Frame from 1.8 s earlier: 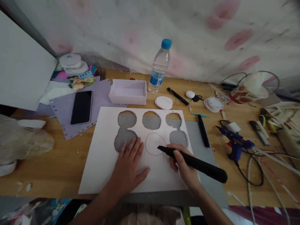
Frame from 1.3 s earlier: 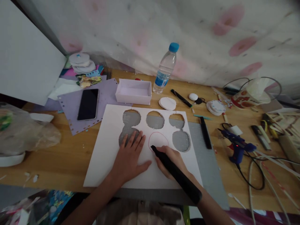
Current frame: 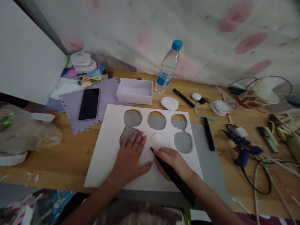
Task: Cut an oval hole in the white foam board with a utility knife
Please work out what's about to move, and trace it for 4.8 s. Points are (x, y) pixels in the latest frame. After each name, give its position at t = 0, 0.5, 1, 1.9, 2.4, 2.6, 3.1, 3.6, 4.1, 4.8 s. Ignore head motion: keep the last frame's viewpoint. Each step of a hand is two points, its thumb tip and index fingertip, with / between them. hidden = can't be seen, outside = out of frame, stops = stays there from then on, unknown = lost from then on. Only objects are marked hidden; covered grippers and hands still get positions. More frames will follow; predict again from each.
black utility knife: (173, 175) (179, 179) (180, 166) (170, 166) (169, 167) (170, 170) (178, 152) (174, 153) (172, 154) (168, 160)
left hand: (150, 160)/(147, 137) (150, 160)/(146, 137) (154, 158)/(147, 137) (156, 159)/(148, 137) (156, 160)/(148, 137) (156, 158)/(148, 136) stops
right hand: (159, 160)/(153, 158) (164, 163)/(157, 163) (161, 151)/(163, 146) (157, 150)/(156, 147) (156, 151)/(156, 150) (157, 153)/(156, 152) (160, 139)/(162, 138) (158, 140)/(160, 140) (156, 140)/(159, 141) (155, 145)/(157, 145)

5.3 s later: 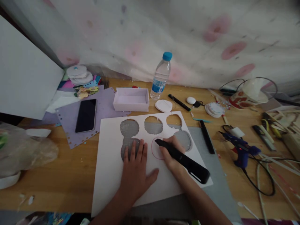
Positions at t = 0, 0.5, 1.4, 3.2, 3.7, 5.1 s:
black utility knife: (182, 159) (174, 158) (169, 160) (206, 163) (219, 158) (196, 134)
right hand: (162, 146)/(163, 146) (158, 145)/(161, 146) (155, 148)/(159, 151) (189, 148)/(190, 143) (205, 150)/(195, 140) (193, 133)/(185, 125)

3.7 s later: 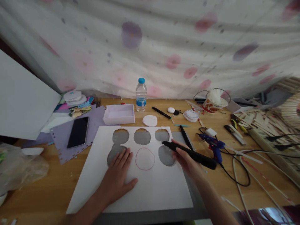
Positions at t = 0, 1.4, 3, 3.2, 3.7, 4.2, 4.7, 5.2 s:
black utility knife: (189, 154) (167, 135) (166, 141) (165, 138) (169, 136) (172, 138) (172, 141) (173, 146)
left hand: (133, 176)/(134, 154) (173, 204)/(172, 178) (192, 199)/(195, 187) (193, 200)/(196, 187) (193, 196)/(193, 180) (193, 195)/(193, 181) (192, 196)/(192, 183) (192, 201)/(193, 185)
right hand: (178, 148)/(172, 142) (164, 134)/(160, 130) (148, 144)/(152, 143) (147, 142)/(152, 140) (151, 138)/(158, 139) (154, 138)/(159, 140) (153, 138)/(154, 140) (152, 142)/(152, 143)

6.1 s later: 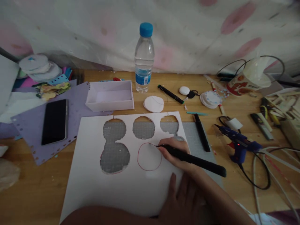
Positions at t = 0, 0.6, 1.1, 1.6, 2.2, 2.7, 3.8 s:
black utility knife: (189, 159) (198, 163) (198, 164) (198, 163) (194, 164) (214, 157) (141, 204)
left hand: (199, 202)/(201, 189) (198, 204)/(201, 191) (199, 207)/(201, 191) (199, 205)/(202, 191) (198, 206)/(201, 190) (198, 207)/(200, 191) (135, 206)/(132, 198)
right hand: (161, 147)/(160, 148) (168, 146)/(163, 149) (166, 148)/(162, 151) (166, 147)/(163, 149) (164, 147)/(164, 152) (183, 139)/(179, 144) outside/(153, 211)

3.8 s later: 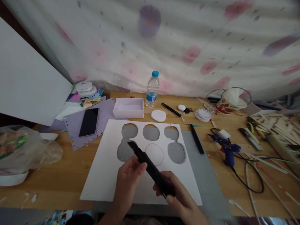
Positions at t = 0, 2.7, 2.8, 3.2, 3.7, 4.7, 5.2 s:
black utility knife: (151, 169) hidden (177, 153) (181, 159) (183, 166) (191, 172) (182, 174)
left hand: (147, 164)/(144, 168) (168, 177)/(165, 153) (169, 177)/(165, 153) (164, 175)/(163, 153) (165, 175)/(162, 152) (164, 174)/(162, 152) (150, 183)/(146, 156)

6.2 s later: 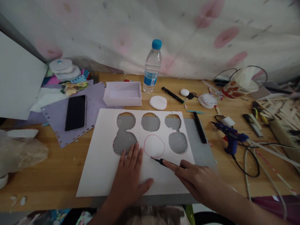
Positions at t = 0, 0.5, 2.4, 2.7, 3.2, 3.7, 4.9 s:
black utility knife: (173, 168) (176, 163) hidden (189, 145) (174, 136) (173, 135) (178, 146)
left hand: (150, 178)/(143, 150) (149, 176)/(143, 149) (148, 177)/(143, 149) (146, 177)/(144, 150) (168, 179)/(164, 152) unknown
right hand: (180, 173)/(163, 159) (187, 168)/(163, 159) unknown

